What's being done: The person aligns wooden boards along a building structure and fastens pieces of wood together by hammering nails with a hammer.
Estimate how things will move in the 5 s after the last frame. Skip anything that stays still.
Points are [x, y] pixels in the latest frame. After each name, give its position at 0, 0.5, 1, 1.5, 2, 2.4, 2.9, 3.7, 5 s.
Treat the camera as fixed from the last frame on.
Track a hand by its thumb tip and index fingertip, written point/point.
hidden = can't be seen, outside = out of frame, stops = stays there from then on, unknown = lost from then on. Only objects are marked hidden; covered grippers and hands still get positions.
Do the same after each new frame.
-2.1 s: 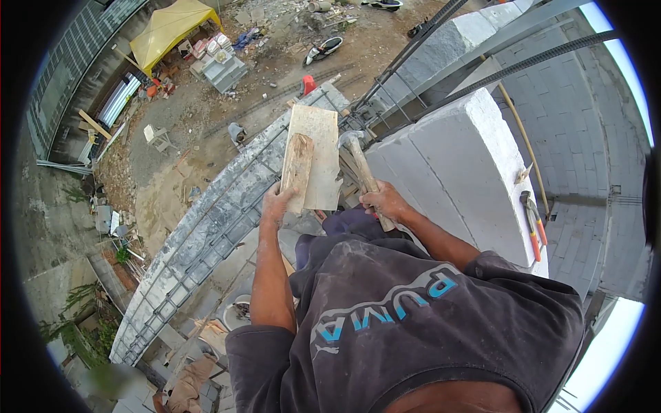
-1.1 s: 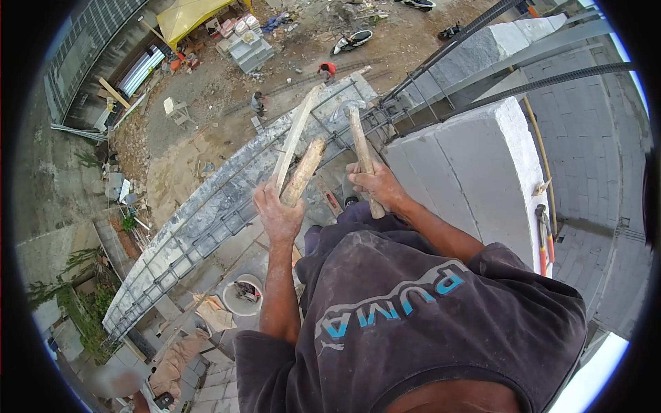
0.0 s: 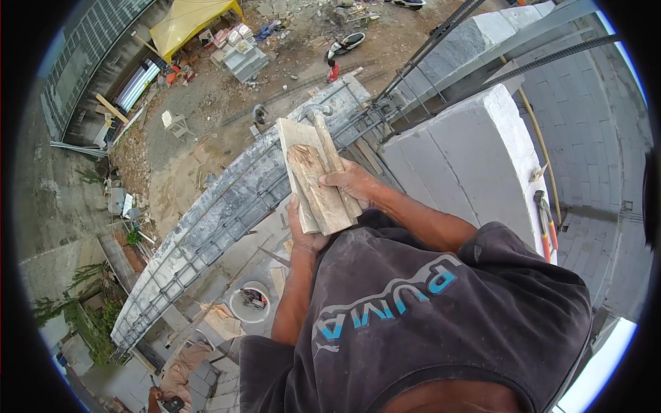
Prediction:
claw hammer with wooden handle: [332, 153] [320, 141] [308, 147] [316, 149] [325, 144] [331, 145] [314, 142] [326, 155] [322, 159]
flat rectangular wooden board: [307, 170] [291, 159] [300, 166] [298, 159] [298, 162] [299, 157] [292, 171] [303, 187] [305, 200]
short wooden block: [318, 190] [324, 177] [316, 180] [317, 181] [318, 174] [317, 176] [316, 176] [328, 188] [329, 193]
left hand: [292, 195]/[316, 180] [309, 189]/[309, 174] [302, 192]/[302, 180] [305, 190]/[304, 178] [349, 206]/[308, 174] [341, 212]/[311, 172] [335, 207]/[302, 186] [318, 217]/[311, 204] [309, 211]/[308, 168]
right hand: [322, 180]/[315, 166] [324, 172]/[327, 156] [315, 180]/[321, 157] [318, 174]/[322, 160] [318, 171]/[320, 158] [320, 171]/[319, 159] [316, 175]/[316, 160] [333, 180]/[332, 168] [335, 183]/[331, 173]

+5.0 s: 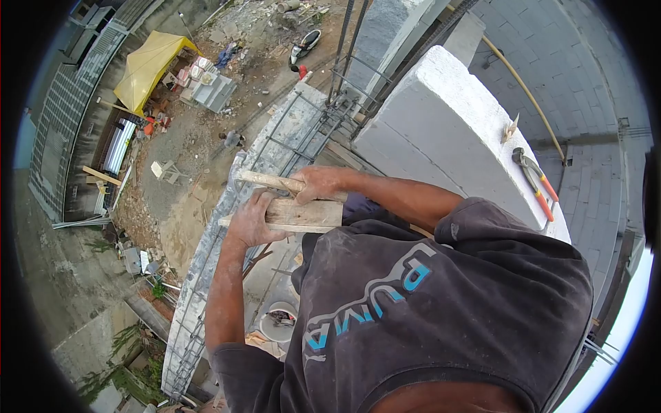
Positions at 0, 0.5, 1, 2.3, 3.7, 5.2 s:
claw hammer with wooden handle: [283, 184] [302, 145] [292, 164] [299, 115] [318, 126] [355, 183]
flat rectangular wooden board: [279, 226] [272, 220] [282, 230] [274, 207] [294, 209] [271, 198]
short wooden block: [299, 213] [250, 216] [253, 214] [244, 223] [262, 217] hidden
left hand: [287, 235]/[274, 196] [256, 241]/[226, 228] [264, 238]/[252, 233] [229, 242]/[245, 245] [252, 244]/[267, 244] [269, 239]/[278, 233]
right hand: [300, 203]/[297, 194] [310, 170]/[312, 164] [294, 190]/[293, 175] [290, 135]/[293, 131] [307, 146]/[312, 141] [362, 208]/[363, 192]

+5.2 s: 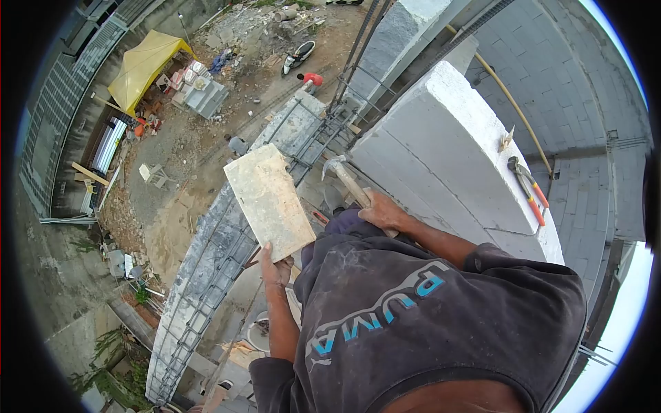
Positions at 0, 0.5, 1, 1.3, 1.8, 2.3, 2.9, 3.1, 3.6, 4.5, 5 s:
claw hammer with wooden handle: [355, 190] [335, 192] [319, 203] [320, 196] [317, 195] [271, 208] [250, 204] [252, 192] [262, 204] [273, 167] [294, 184]
left hand: [266, 243]/[274, 238] [276, 238]/[280, 233] [285, 231]/[273, 222] [283, 232]/[269, 220] [283, 230]/[260, 223] [281, 231]/[261, 223] [283, 230]/[261, 223] [282, 230]/[259, 223] [282, 230]/[262, 223] stops
right hand: [362, 214]/[363, 198] [348, 208]/[348, 195] [325, 223]/[327, 214] [327, 216]/[334, 203] [326, 218]/[325, 205] [282, 221]/[282, 202] [262, 223]/[260, 196] [261, 223]/[258, 192] [275, 221]/[268, 196] [266, 207]/[268, 175] [275, 210]/[278, 195]

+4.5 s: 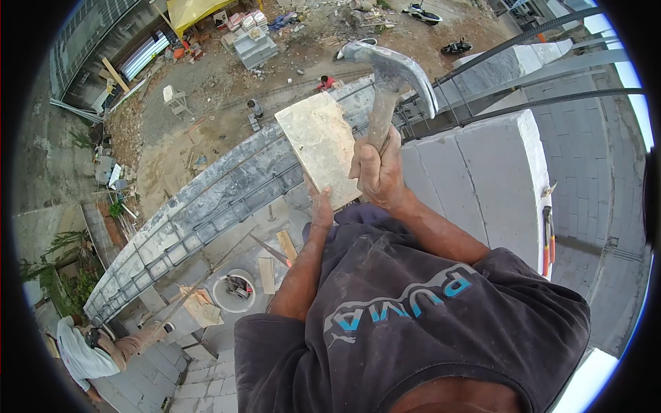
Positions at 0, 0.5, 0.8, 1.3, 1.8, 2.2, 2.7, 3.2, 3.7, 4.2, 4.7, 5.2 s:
claw hammer with wooden handle: [380, 119] [375, 147] [368, 110] [389, 145] [343, 156] [334, 164] [338, 161] [337, 160] [340, 155] [406, 102] [392, 134] [338, 168]
left hand: [327, 187]/[306, 174] [327, 189]/[306, 174] [326, 189]/[304, 174] [326, 193]/[305, 176] [327, 193]/[308, 177] [328, 190]/[306, 174] [340, 182]/[303, 175] [335, 183]/[300, 177] [335, 178]/[305, 175] [329, 181]/[305, 174] stops
right hand: [356, 151]/[366, 124] [346, 162]/[352, 150] [352, 149]/[359, 135] [345, 164]/[351, 152] [343, 177]/[352, 162] [341, 183]/[351, 170] [342, 180]/[354, 170] [337, 180]/[350, 172] [341, 177]/[351, 167] [352, 138]/[359, 126] [346, 161]/[357, 150] [345, 180]/[355, 168]

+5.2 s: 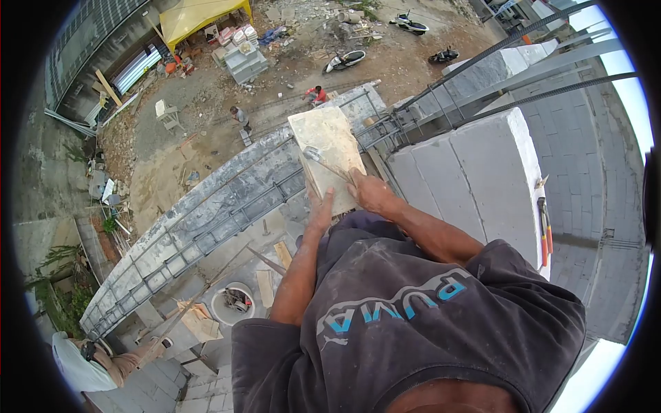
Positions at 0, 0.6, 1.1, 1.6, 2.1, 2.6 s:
claw hammer with wooden handle: [339, 172] [352, 139] [384, 163] [374, 176] [364, 190] [354, 159]
flat rectangular wooden board: [330, 160] [334, 161] [352, 140] [389, 141] [361, 151] [348, 145]
short wooden block: hidden [309, 174] [330, 155] [364, 160] [342, 168] [330, 164]
left hand: [330, 188]/[308, 182] [333, 188]/[303, 179] [343, 189]/[300, 162] [364, 204]/[334, 167] [363, 211]/[338, 190] [353, 201]/[336, 180]
right hand: [347, 184]/[355, 172] [355, 162]/[363, 153] [379, 157]/[373, 167] [355, 146]/[340, 147] [343, 149]/[328, 156] [348, 148]/[342, 159]

